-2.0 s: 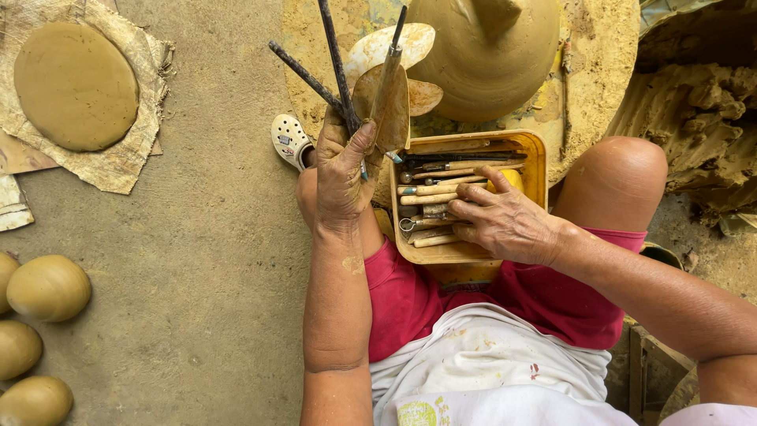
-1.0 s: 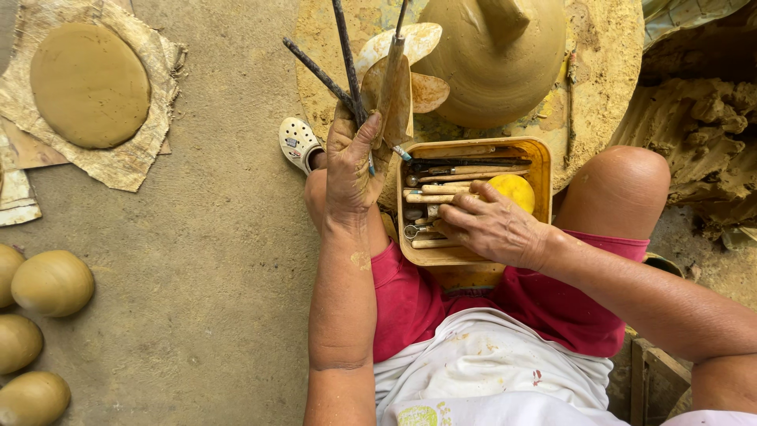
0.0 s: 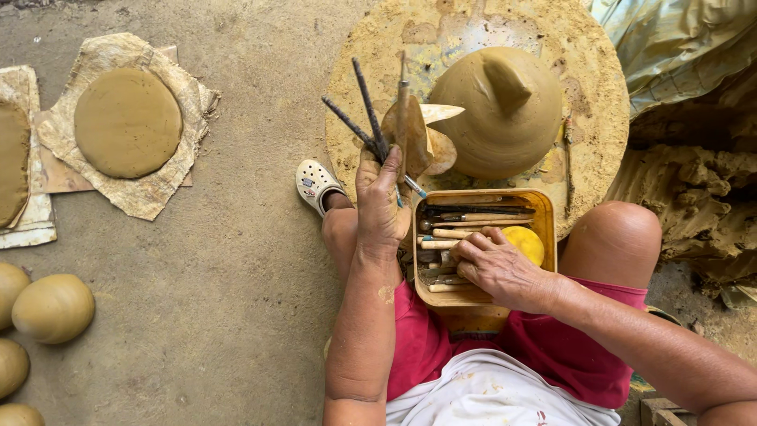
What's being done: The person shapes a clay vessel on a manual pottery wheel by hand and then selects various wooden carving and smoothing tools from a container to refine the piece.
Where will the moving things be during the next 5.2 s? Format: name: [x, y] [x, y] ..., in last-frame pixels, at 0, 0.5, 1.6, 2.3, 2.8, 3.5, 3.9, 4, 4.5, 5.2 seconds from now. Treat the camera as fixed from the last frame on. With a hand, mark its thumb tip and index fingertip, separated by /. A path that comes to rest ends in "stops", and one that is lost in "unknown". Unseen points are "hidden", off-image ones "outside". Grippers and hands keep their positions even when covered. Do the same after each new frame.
wire loop tool: [448, 246] [447, 237] [414, 135] [402, 132] [405, 133] [400, 133] hidden hidden hidden hidden
pair of wooden-handled carving tools: hidden hidden [459, 226] [459, 226] [479, 216] [510, 198] [474, 159] [460, 150] [393, 160] [376, 155]
left hand: [396, 152]/[394, 137] [388, 156]/[391, 140] [396, 152]/[394, 124] [408, 157]/[390, 125] [412, 156]/[395, 127] [414, 157]/[395, 124] [422, 154]/[414, 123] [418, 153]/[412, 124] [421, 165]/[411, 128] [405, 164]/[391, 132]
right hand: [471, 281]/[461, 269] [482, 253]/[474, 242] [411, 137]/[415, 125] [438, 147]/[439, 122] [459, 250]/[451, 222] [508, 182]/[502, 158] [471, 134]/[472, 101] [449, 133]/[458, 95] [393, 128]/[392, 84] [491, 223]/[477, 208]

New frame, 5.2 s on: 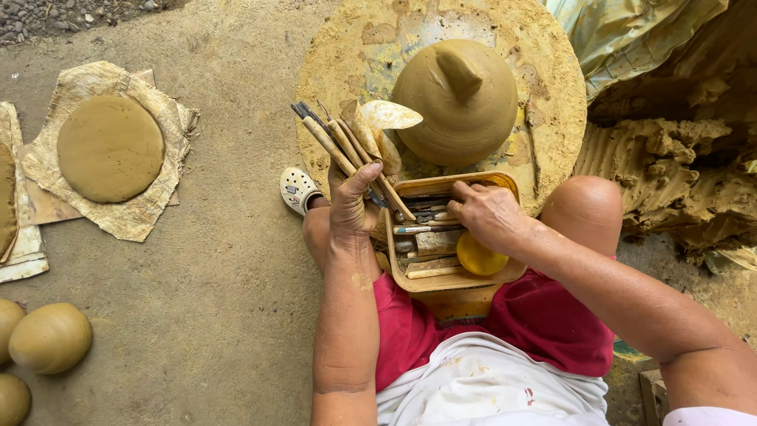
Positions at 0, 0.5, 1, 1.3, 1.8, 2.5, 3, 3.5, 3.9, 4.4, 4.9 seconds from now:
bunch of pottery tools and ribs: [358, 147] [357, 147] [357, 147] [356, 145] [373, 138] [363, 141] [358, 139] stops
round yellow jar: [481, 253] [481, 253] [481, 253] [481, 253] [481, 253] [474, 254] [528, 151] [545, 152] stops
grey rectangular block: [439, 243] [439, 243] [439, 243] [439, 243] [439, 243] [439, 243] [439, 243] [442, 242] [469, 219] [554, 88] [554, 100]
pair of wooden-handled carving tools: [345, 160] [344, 163] [343, 163] [337, 162] [356, 149] hidden hidden hidden hidden hidden hidden
wooden tool with blue band: hidden [441, 218] [448, 221] [415, 200] [384, 142] [346, 162] [342, 163] [345, 166] [340, 165] stops
left hand: [376, 166]/[360, 137] [378, 166]/[363, 135] [376, 168]/[354, 132] [376, 165]/[369, 137] [385, 159]/[384, 137] [367, 145]/[372, 136] [359, 141]/[367, 129] stops
right hand: [467, 216]/[453, 203] [474, 217]/[466, 208] [470, 221]/[462, 208] [438, 206]/[438, 192] [391, 159]/[396, 144] [483, 264]/[465, 238] [536, 147]/[540, 124] [469, 251]/[450, 231] [491, 239]/[486, 211] [566, 110]/[567, 91] [488, 251]/[474, 240]

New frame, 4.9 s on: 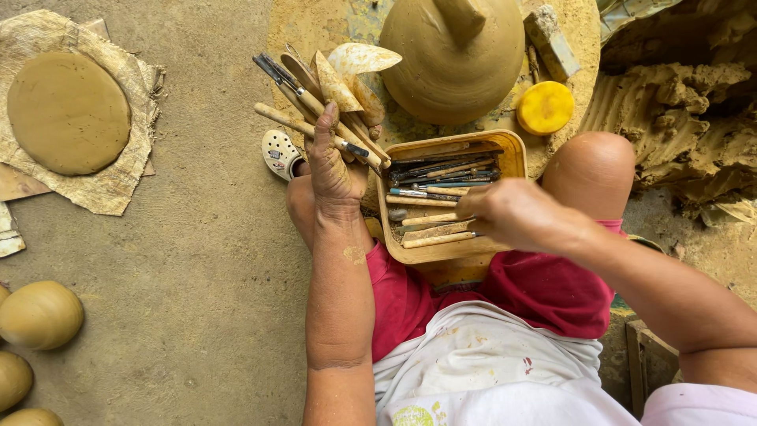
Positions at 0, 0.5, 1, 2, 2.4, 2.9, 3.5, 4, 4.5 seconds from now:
bunch of pottery tools and ribs: [328, 102] [330, 103] [327, 105] [329, 103] [329, 103] [327, 99] [324, 104] [326, 105] [359, 126]
wooden tool with blue band: [312, 131] [314, 132] [314, 136] [313, 135] [314, 135] [311, 130] [310, 134] [310, 135] [327, 146]
flat wooden modeling knife: [440, 230] [433, 230] [443, 220] [471, 179] [455, 209] stops
pointed wooden modeling stick: hidden hidden hidden hidden hidden hidden hidden [445, 181] [519, 180]
left hand: [330, 110]/[338, 92] [334, 113]/[339, 92] [330, 117]/[334, 96] [331, 114]/[335, 94] [332, 113]/[337, 94] [329, 109]/[336, 91] [327, 113]/[334, 96] [329, 115]/[331, 97] [371, 138]/[370, 106]
right hand: [479, 218]/[464, 207] [455, 228]/[436, 206] [466, 211]/[455, 195] [499, 197]/[486, 178] [495, 199]/[475, 189] [492, 182]/[487, 168] [493, 192]/[492, 185] [496, 201]/[483, 180] [541, 219]/[528, 212]

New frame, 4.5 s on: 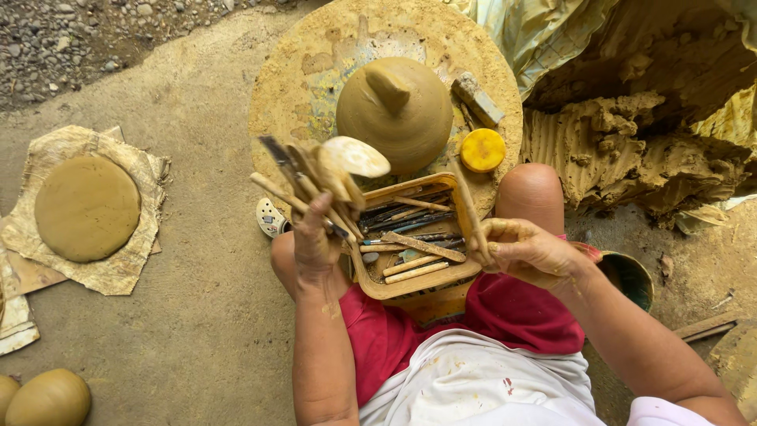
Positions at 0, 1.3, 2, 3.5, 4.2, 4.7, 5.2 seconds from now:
tan plastic tool container: [414, 235] [414, 235] [414, 235] [421, 230] [329, 250] [210, 355] [290, 353]
bunch of pottery tools and ribs: [322, 183] [431, 242] [423, 254] [423, 254] [423, 254] [423, 254] hidden
round yellow jar: [483, 150] [496, 132] [426, 237] stops
grey rectangular block: [477, 101] [477, 101] [472, 94] [434, 211] [434, 211] [434, 211] hidden
pointed wooden modeling stick: [471, 213] [530, 52] [495, 62] [510, 138] [631, 169] [496, 211] [696, 276]
left hand: [331, 193]/[330, 166] [430, 269]/[429, 213] [388, 238]/[394, 204] [380, 252]/[352, 223] [266, 313]/[260, 307] [224, 399]/[216, 406] [295, 336]/[289, 336]
right hand: [495, 246]/[484, 241] [486, 148]/[517, 101] [475, 132]/[497, 110] [509, 177]/[506, 173] [598, 217]/[623, 186] [512, 243]/[511, 220] [716, 307]/[721, 297]

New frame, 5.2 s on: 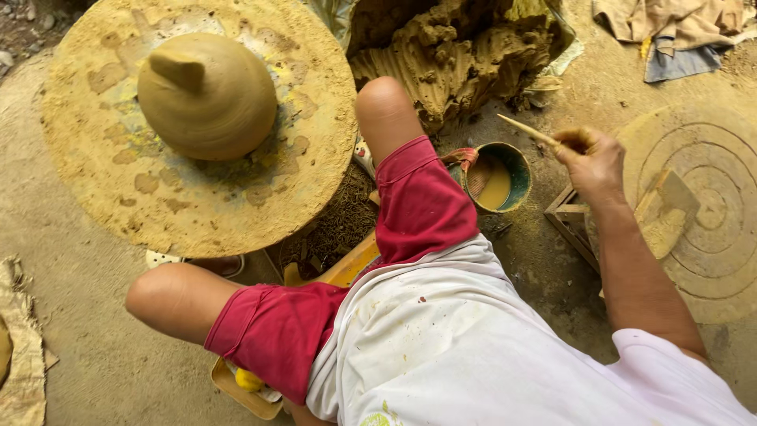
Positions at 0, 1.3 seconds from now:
pointed wooden modeling stick: [531, 131] [514, 181]
left hand: [246, 367]/[242, 369] [229, 353]/[216, 357]
right hand: [556, 149]/[555, 139] [505, 177]/[508, 173]

